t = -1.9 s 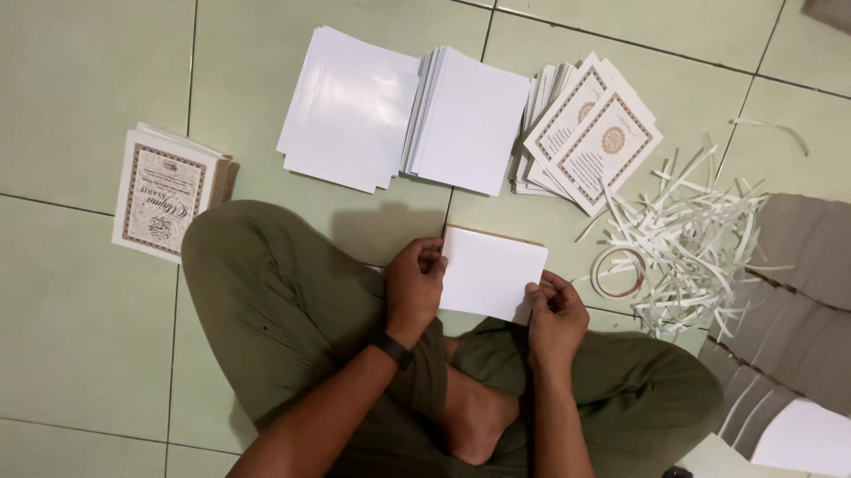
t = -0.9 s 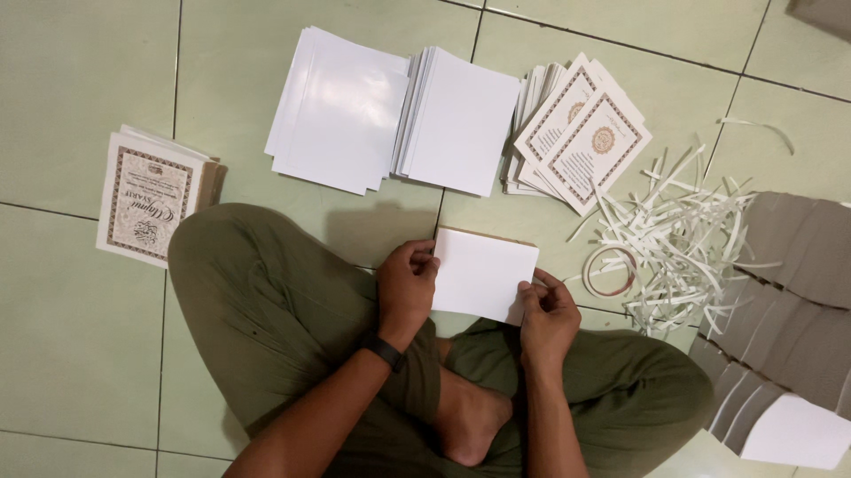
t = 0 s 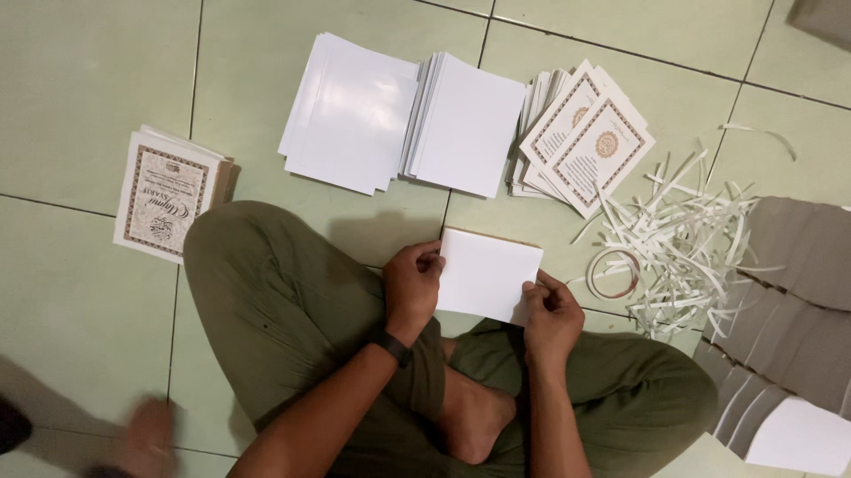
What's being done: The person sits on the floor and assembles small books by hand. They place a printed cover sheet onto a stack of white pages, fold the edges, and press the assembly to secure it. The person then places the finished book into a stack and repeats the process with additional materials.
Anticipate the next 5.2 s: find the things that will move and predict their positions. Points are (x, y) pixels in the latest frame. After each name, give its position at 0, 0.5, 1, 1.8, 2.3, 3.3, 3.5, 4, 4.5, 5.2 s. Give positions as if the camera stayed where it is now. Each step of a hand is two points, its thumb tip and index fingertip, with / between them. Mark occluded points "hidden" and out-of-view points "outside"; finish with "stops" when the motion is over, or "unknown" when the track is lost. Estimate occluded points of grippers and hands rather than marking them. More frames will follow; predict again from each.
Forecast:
white-covered book: (488, 275) (488, 275) (486, 279) (486, 281) (491, 285) outside outside outside outside outside
left hand: (440, 257)/(438, 244) (440, 258)/(441, 243) (471, 245)/(448, 237) (447, 235)/(444, 236) (460, 252)/(453, 251) outside/(621, 467) outside outside (615, 476)/(603, 445) outside/(614, 467)
right hand: (530, 284)/(538, 274) (530, 285)/(538, 275) (508, 253)/(553, 249) (546, 250)/(550, 255) (544, 303)/(560, 278) outside outside outside outside outside/(746, 453)

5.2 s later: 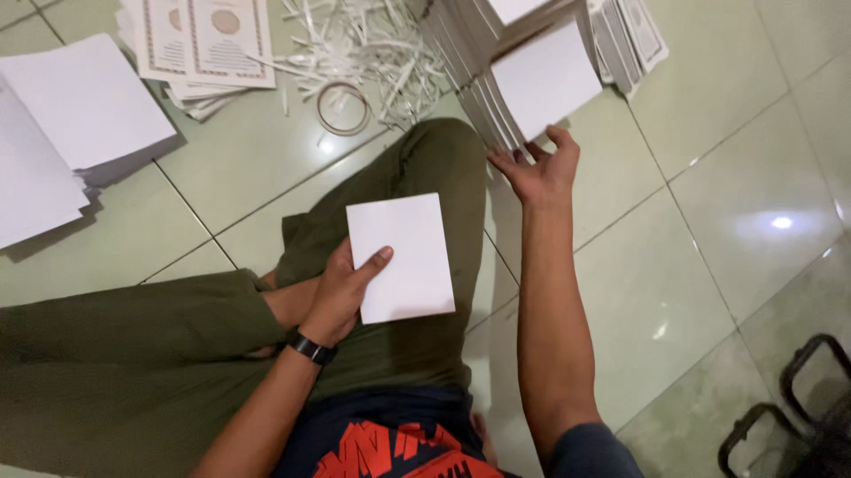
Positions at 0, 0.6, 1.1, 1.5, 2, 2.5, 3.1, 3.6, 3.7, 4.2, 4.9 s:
white-covered book: (400, 258) (399, 259) (396, 258) (398, 257) (399, 255) (399, 255) (393, 254) (397, 256) (398, 256) (402, 256) (491, 214)
white-covered book: (547, 81) (547, 81) (547, 81) (547, 81) (547, 81) (544, 78) (567, 94) (581, 112) (562, 106) (535, 89) (492, 58)
left hand: (392, 244)/(387, 234) (377, 249)/(374, 240) (366, 247)/(367, 244) (365, 240)/(368, 240) (371, 228)/(374, 232) (373, 229)/(373, 235) (358, 230)/(365, 232) (363, 229)/(369, 235) (363, 229)/(369, 231) (368, 239)/(376, 227) (439, 179)/(441, 195)
right hand: (551, 126)/(531, 147) (525, 125)/(529, 140) (530, 137)/(532, 139) (499, 127)/(516, 94) (493, 134)/(517, 90) (502, 142)/(518, 87) (549, 143)/(566, 137) (627, 78)/(638, 50) (600, 57)/(612, 28) (556, 95)/(560, 117) (509, 215)/(509, 195)

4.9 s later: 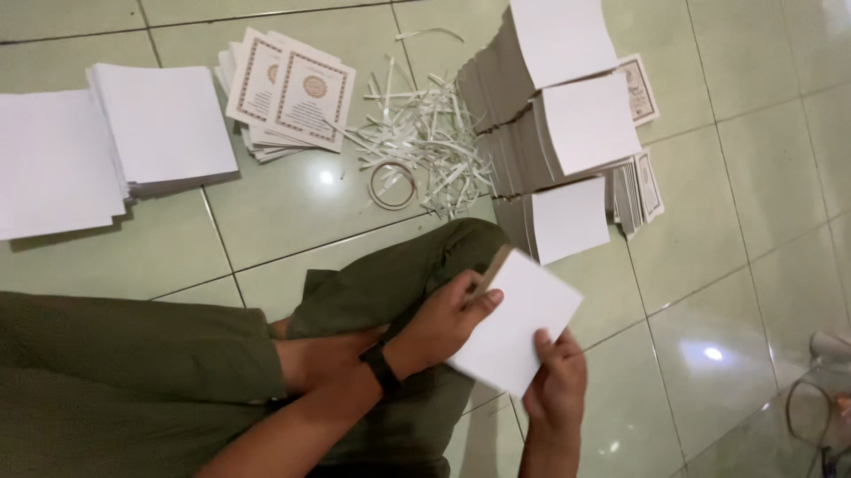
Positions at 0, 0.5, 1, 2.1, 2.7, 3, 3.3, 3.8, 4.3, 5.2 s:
white-covered book: (516, 321) (600, 238) (575, 222) stops
printed book block with ornate border: hidden hidden hidden outside outside outside outside outside outside (275, 395)
left hand: (498, 294)/(489, 303) (476, 329)/(477, 339) (479, 328)/(477, 338) (179, 277)/(197, 268) outside outside outside outside outside (216, 375)/(216, 307)
right hand: (539, 332)/(537, 310) (615, 253)/(609, 247) (588, 256)/(600, 255) (396, 252)/(408, 220) (334, 279)/(352, 282) (332, 282)/(338, 269) (335, 282)/(340, 268) (330, 290)/(336, 274) (325, 294)/(323, 277) (349, 370)/(360, 341)

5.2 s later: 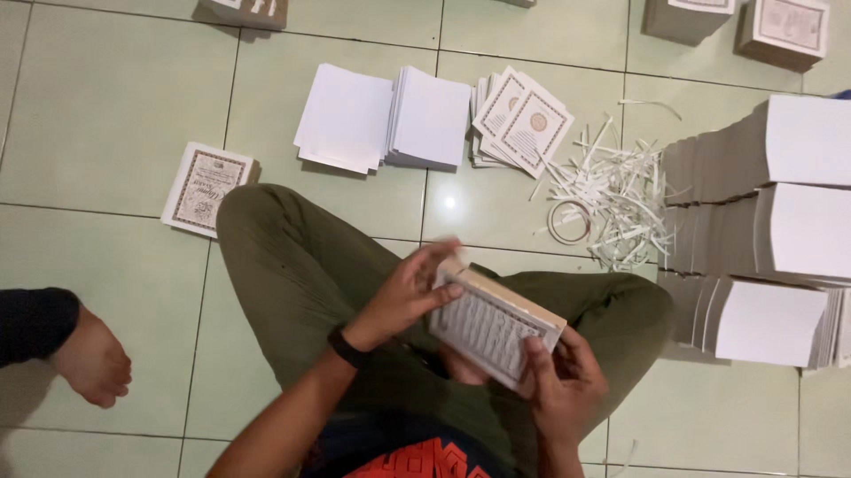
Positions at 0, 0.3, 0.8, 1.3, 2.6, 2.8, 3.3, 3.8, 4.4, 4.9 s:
printed book block with ornate border: (495, 325) (493, 332) (463, 339) (467, 321) (483, 304) (484, 301) (472, 299) (472, 294) (450, 216) (458, 224)
left hand: (457, 293)/(461, 248) (462, 302)/(467, 287) (472, 325)/(484, 292) (477, 335)/(481, 292) (481, 331)/(481, 276) (483, 331)/(478, 276) (465, 318)/(467, 272) (473, 321)/(469, 268) (426, 196)/(424, 190) (426, 210)/(417, 198)
right hand: (536, 339)/(547, 323) (539, 321)/(559, 303) (486, 306)/(483, 299) (488, 310)/(486, 308) (499, 311)/(498, 308) (499, 308)/(498, 309) (508, 297)/(512, 291) (490, 298)/(488, 298) (668, 209)/(665, 213) (465, 171)/(469, 145)

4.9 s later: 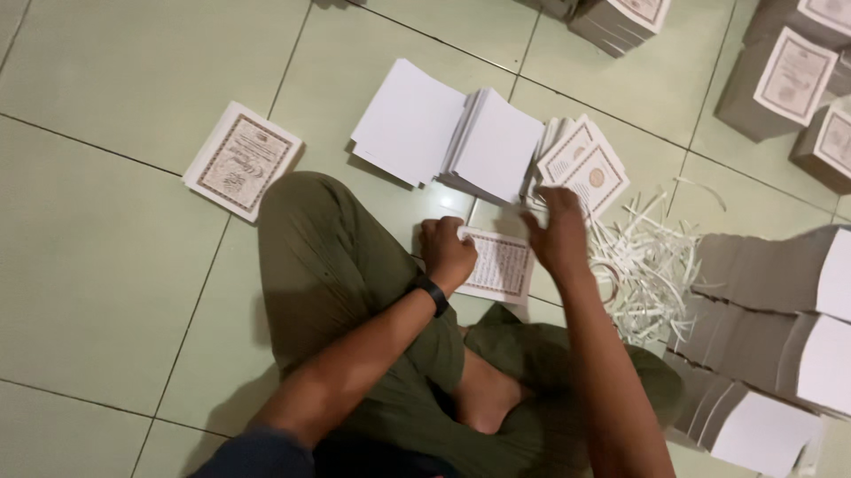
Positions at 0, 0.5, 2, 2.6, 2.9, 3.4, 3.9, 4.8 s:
folded white sheet with gold ornamental print inside: (408, 122) (403, 122) (534, 382) (541, 349) (578, 391) (569, 398) (518, 407) (506, 313)
left hand: (469, 243)/(460, 226) (466, 248)/(457, 237) (483, 322)/(482, 303) (492, 365)/(470, 328) (452, 337)/(485, 317) (498, 379)/(502, 326) (484, 362)/(483, 361) (492, 279)/(476, 270)
right hand: (522, 217)/(535, 192) (417, 176)/(408, 156) (680, 325)/(637, 297) (557, 428)/(587, 382) (612, 426)/(623, 383) (617, 420)/(622, 373) (508, 463)/(511, 423) (528, 306)/(533, 306)

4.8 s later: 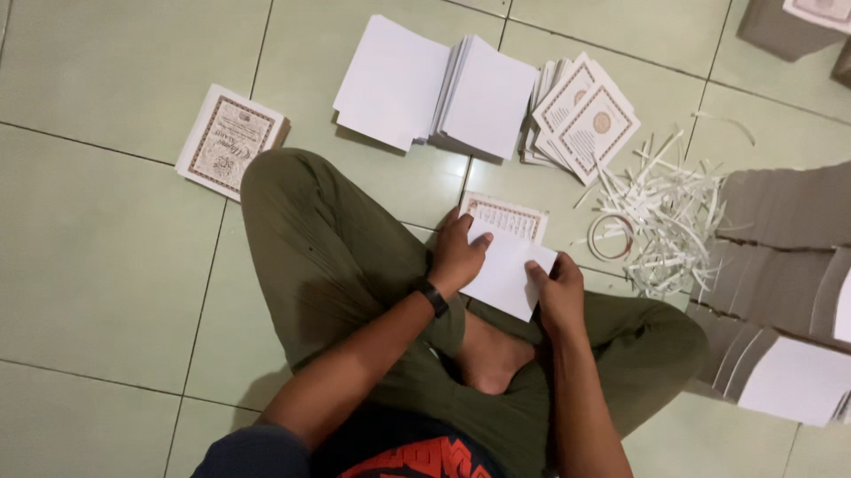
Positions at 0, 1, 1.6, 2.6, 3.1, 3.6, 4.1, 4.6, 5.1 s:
folded white sheet with gold ornamental print inside: (505, 270) (506, 255) (505, 238) (503, 235) stops
left hand: (491, 237)/(475, 230) (479, 226)/(466, 223) (467, 212)/(462, 204) stops
right hand: (528, 261)/(534, 261) (539, 254)/(544, 250) (545, 240)/(551, 231) (541, 236)/(548, 230) (541, 234)/(549, 226) stops

